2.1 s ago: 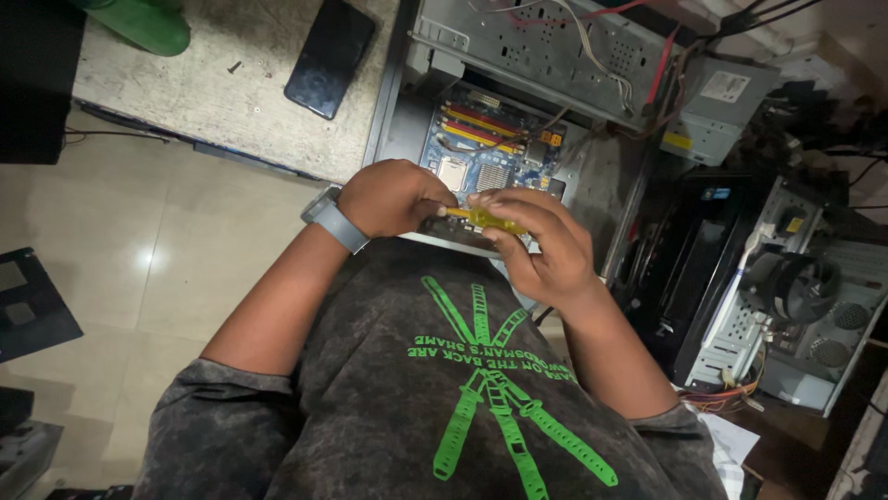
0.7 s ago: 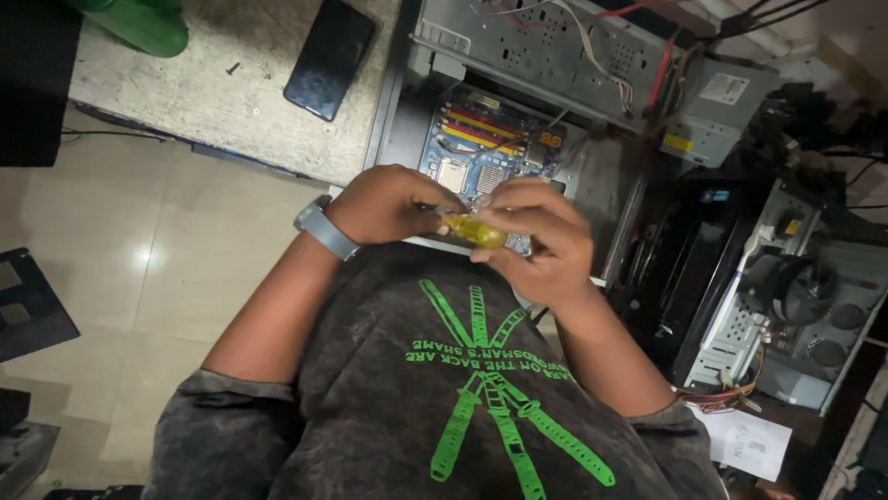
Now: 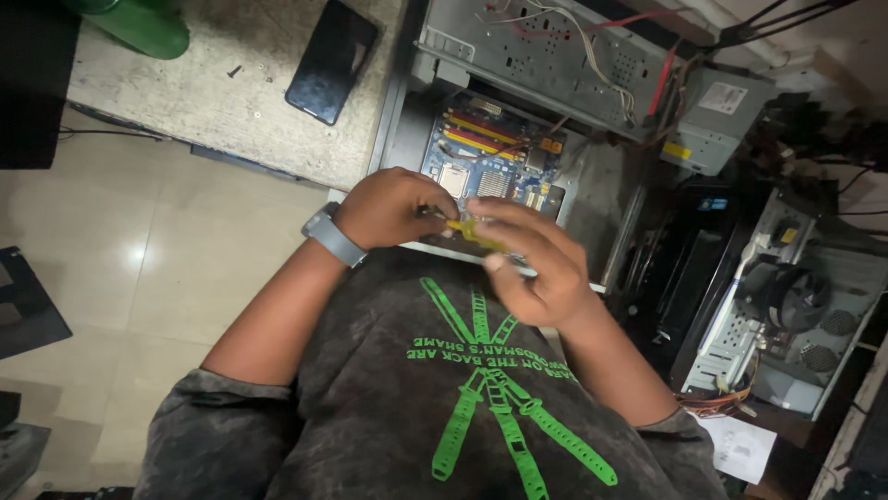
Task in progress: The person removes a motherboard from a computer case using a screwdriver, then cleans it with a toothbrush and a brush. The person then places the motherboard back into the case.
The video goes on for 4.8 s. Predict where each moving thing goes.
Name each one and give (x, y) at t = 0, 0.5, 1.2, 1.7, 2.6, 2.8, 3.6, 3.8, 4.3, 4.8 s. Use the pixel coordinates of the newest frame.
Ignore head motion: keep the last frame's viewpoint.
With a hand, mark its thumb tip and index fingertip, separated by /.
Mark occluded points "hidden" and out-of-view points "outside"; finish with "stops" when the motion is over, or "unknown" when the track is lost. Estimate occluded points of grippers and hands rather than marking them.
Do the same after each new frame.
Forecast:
yellow screwdriver: (468, 231) (486, 235) (592, 276) (655, 283) (695, 302) (636, 218) (382, 183) (381, 173) (375, 169) (372, 169)
left hand: (446, 230)/(453, 217) (424, 194)/(443, 184) (444, 219)/(468, 183) (366, 151)/(373, 133) (258, 101)/(255, 91) (421, 201)/(421, 166) (385, 157)/(403, 137) (386, 157)/(403, 135) stops
right hand: (485, 252)/(481, 222) (504, 252)/(516, 218) (650, 323)/(716, 309) (737, 320)/(805, 325) (780, 367)/(807, 376) (725, 330)/(747, 327) (472, 191)/(506, 172) (479, 187)/(500, 184) (479, 187)/(499, 168) (479, 186)/(503, 174)

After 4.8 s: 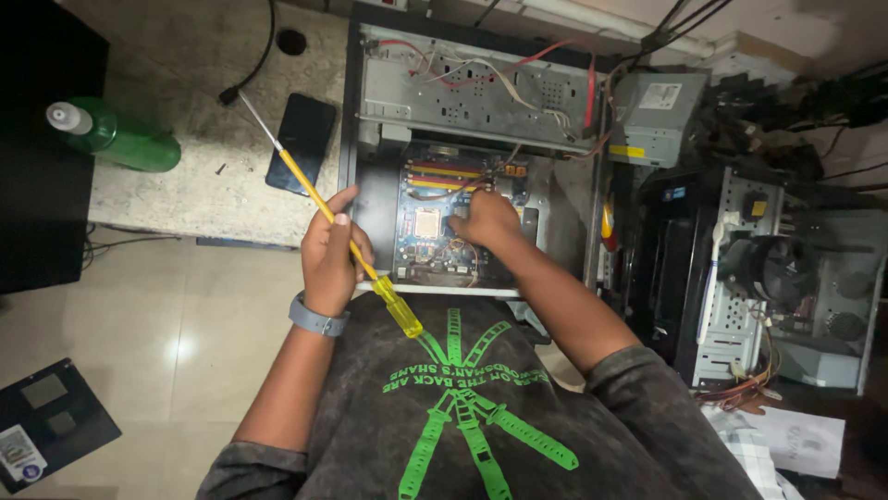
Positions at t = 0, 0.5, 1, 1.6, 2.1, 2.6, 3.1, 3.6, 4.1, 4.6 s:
yellow screwdriver: (337, 225) (336, 221) (334, 212) (429, 206) (543, 214) (485, 223) (486, 227) (487, 228) (488, 207) (439, 139)
left hand: (342, 213)/(355, 190) (345, 213)/(355, 189) (343, 215)/(348, 185) (463, 213)/(460, 202) (459, 197)/(461, 191) (449, 200)/(433, 186) (454, 204)/(441, 187) (454, 202)/(440, 186) (449, 193)/(440, 179) (411, 168)/(422, 143)
right hand: (453, 221)/(475, 206) (453, 222)/(476, 213) (455, 221)/(473, 197) (521, 263)/(502, 232) (606, 236)/(616, 210) (517, 246)/(510, 234) (515, 254)/(508, 241) (517, 258)/(509, 245) (495, 217)/(504, 199) (466, 82)/(466, 100)

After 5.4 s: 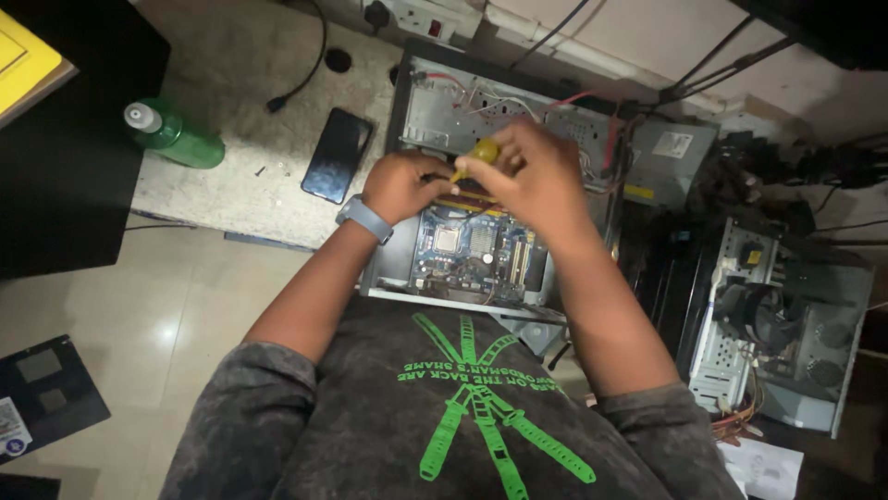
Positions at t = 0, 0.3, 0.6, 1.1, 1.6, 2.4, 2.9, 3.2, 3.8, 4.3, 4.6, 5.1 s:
yellow screwdriver: (472, 162) (466, 176) (456, 178) (464, 184) (459, 194) (463, 192) (473, 187) (457, 194) (476, 184) (481, 193) (499, 197) (559, 240)
left hand: (456, 191)/(452, 176) (450, 195)/(457, 178) (449, 193)/(453, 180) (453, 200)/(450, 184) (449, 205)/(451, 192) (451, 206)/(444, 192) (446, 203)/(457, 188) (449, 203)/(449, 188) (449, 203)/(457, 188) (446, 204)/(453, 192) (438, 194)/(455, 180) (448, 221)/(458, 206)
right hand: (466, 164)/(490, 150) (489, 185)/(474, 145) (478, 185)/(461, 144) (468, 202)/(468, 152) (485, 209)/(457, 173) (457, 225)/(471, 179) (482, 199)/(481, 160) (465, 205)/(464, 176) (476, 199)/(485, 162) (474, 202)/(487, 168) (493, 206)/(509, 171) (594, 255)/(640, 229)

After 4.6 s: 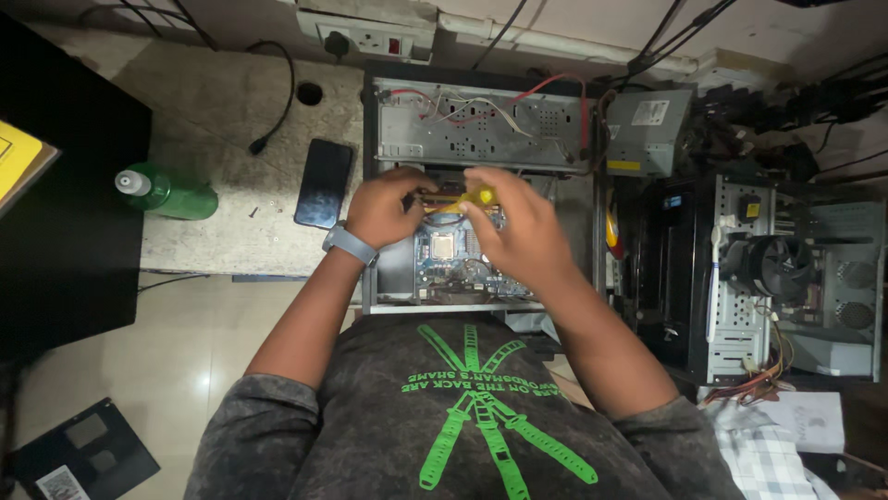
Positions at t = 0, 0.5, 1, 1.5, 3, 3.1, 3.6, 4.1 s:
yellow screwdriver: (469, 199) (530, 230) (625, 262) (584, 260) (435, 196) (434, 192) (436, 173) (428, 178)
blue motherboard: (473, 244) (473, 244) (473, 244) (473, 244) (473, 244) (473, 244) (476, 241) (488, 235)
left hand: (419, 205)/(433, 189) (436, 229)/(444, 213) (286, 219)/(288, 209) (259, 244)/(257, 235) (405, 208)/(404, 191) (396, 203)/(396, 193) (394, 199)/(388, 193) (395, 198)/(389, 192)
right hand: (466, 208)/(474, 172) (569, 238)/(605, 206) (695, 287)/(739, 281) (641, 275)/(676, 273) (516, 187)/(525, 179) (539, 179)/(525, 176) (462, 248)/(478, 225) (479, 233)/(494, 215)

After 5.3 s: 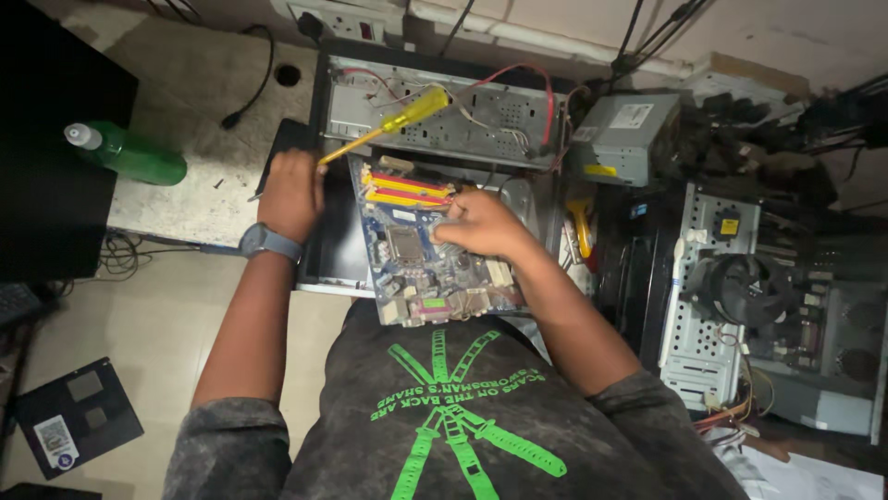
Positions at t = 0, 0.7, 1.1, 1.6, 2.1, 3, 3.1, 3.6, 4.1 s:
yellow screwdriver: (364, 140) (340, 117) (331, 115) (337, 54) (185, 129) (204, 157) (206, 173) (257, 258) (275, 263)
blue motherboard: (437, 243) (356, 264) (369, 248) (305, 200) (271, 219) (293, 239) (301, 244) (332, 261) (348, 262)
thin dark connector cable: hidden hidden hidden hidden (416, 178) (439, 188) (441, 189) (452, 194) (423, 193)
left hand: (321, 170)/(314, 163) (310, 163)/(299, 159) (303, 164)/(299, 158) (320, 209)/(330, 215) (193, 238)/(240, 211) (253, 253)/(238, 245) (256, 267)/(240, 251) (300, 327)/(282, 307) (323, 326)/(303, 310)
right hand: (439, 237)/(454, 230) (387, 274)/(399, 245) (389, 243)/(399, 208) (330, 219)/(355, 191) (289, 247)/(318, 217) (376, 202)/(389, 167) (375, 204)/(387, 173) (389, 196)/(399, 183) (404, 195)/(415, 186)

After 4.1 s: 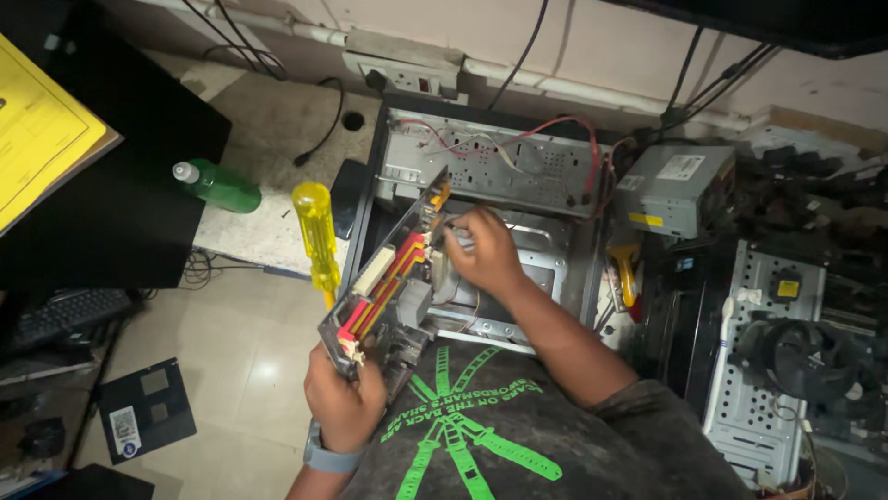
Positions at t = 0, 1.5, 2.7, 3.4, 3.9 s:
yellow screwdriver: (327, 292) (266, 298) (121, 336) (95, 321) (104, 319)
blue motherboard: (391, 294) (357, 292) (288, 299) (263, 285) (266, 291)
thin dark connector cable: (465, 233) (490, 255) (495, 247) (487, 248) (487, 248)
thin orange connector wires: (443, 293) (443, 293) (443, 293) (476, 307) (469, 319)
left hand: (364, 353)/(347, 336) (341, 340)/(318, 331) (248, 354)/(216, 339) (206, 348)/(198, 323) (205, 353)/(203, 325)
right hand: (447, 235)/(458, 227) (468, 247)/(483, 247) (513, 264)/(522, 232) (497, 310)/(493, 281) (477, 318)/(489, 313)

